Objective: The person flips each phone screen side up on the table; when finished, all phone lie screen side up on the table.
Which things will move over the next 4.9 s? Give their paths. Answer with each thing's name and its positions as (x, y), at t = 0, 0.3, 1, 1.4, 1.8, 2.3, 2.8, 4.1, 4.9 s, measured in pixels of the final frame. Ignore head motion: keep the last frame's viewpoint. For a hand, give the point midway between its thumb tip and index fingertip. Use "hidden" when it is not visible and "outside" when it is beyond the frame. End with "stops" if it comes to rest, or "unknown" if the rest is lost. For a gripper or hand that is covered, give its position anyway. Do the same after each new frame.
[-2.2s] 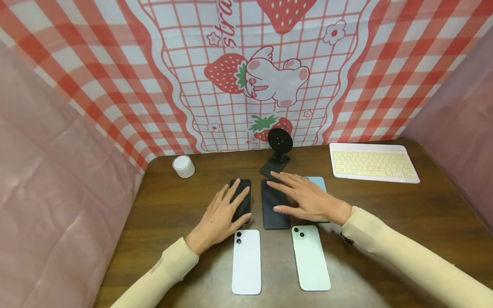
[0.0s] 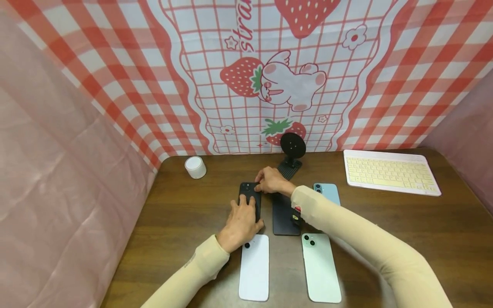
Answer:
left hand: (258, 208) (257, 208) (254, 203) (252, 200) (246, 198) (238, 199) (236, 203) (240, 205) (248, 198)
right hand: (256, 186) (256, 186) (256, 179) (253, 185) (251, 190) (250, 194) (252, 195) (257, 195) (267, 188)

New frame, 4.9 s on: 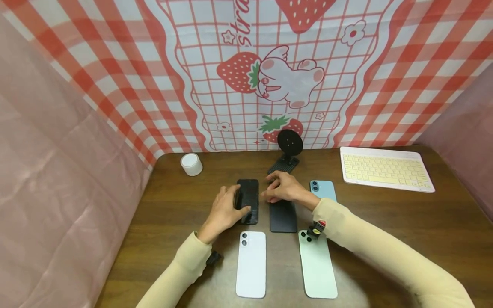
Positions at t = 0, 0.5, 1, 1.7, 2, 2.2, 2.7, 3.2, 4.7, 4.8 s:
left hand: (245, 196) (269, 197) (281, 204) (290, 207) (291, 206) (291, 206) (292, 204) (291, 205) (275, 201) (274, 202)
right hand: (264, 186) (283, 182) (290, 182) (291, 185) (291, 185) (291, 184) (291, 184) (291, 184) (287, 192) (287, 193)

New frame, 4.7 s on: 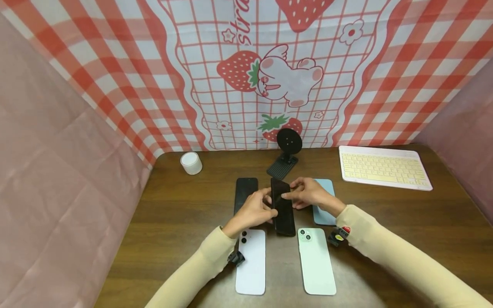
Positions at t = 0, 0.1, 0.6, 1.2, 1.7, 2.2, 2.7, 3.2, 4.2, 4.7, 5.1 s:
left hand: (274, 200) (273, 201) (271, 201) (272, 203) (273, 200) (292, 194) (319, 197) (331, 199) (337, 208) stops
right hand: (286, 190) (286, 191) (288, 192) (289, 192) (290, 189) (302, 185) (324, 182) (339, 182) (336, 186) stops

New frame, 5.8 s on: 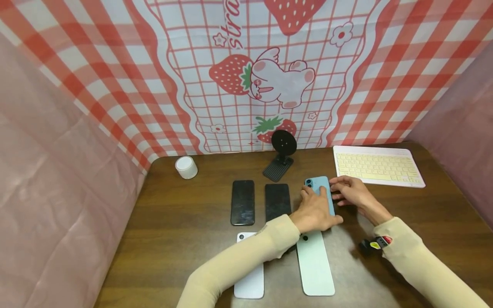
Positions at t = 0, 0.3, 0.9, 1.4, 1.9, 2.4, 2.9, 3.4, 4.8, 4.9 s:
left hand: (332, 201) (330, 198) (329, 194) (319, 189) (310, 192) (307, 198) (307, 199) (307, 200) (255, 219) (253, 222)
right hand: (330, 182) (328, 181) (324, 185) (322, 188) (320, 190) (322, 192) (323, 192) (322, 192) (293, 209) (289, 213)

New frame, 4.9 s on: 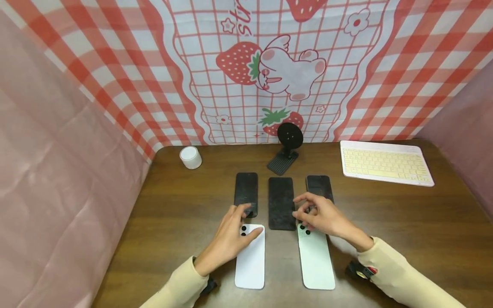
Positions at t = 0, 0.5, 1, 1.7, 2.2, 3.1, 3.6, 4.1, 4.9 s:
left hand: (256, 216) (253, 234) (257, 244) (261, 253) (260, 252) (260, 251) (258, 248) (255, 244) (244, 237)
right hand: (293, 208) (273, 228) (268, 235) (264, 235) (264, 235) (264, 234) (262, 230) (258, 234) (257, 243)

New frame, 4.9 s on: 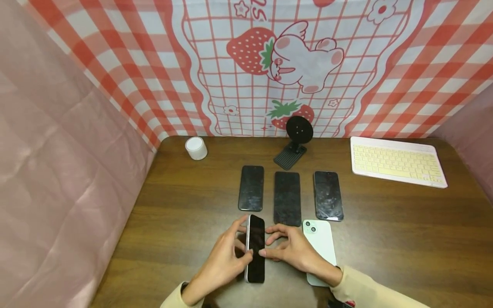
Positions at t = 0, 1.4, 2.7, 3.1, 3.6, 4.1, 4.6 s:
left hand: (250, 232) (247, 238) (279, 236) (299, 244) (308, 248) (316, 251) (329, 260)
right hand: (263, 239) (266, 241) (299, 235) (320, 233) (331, 230) stops

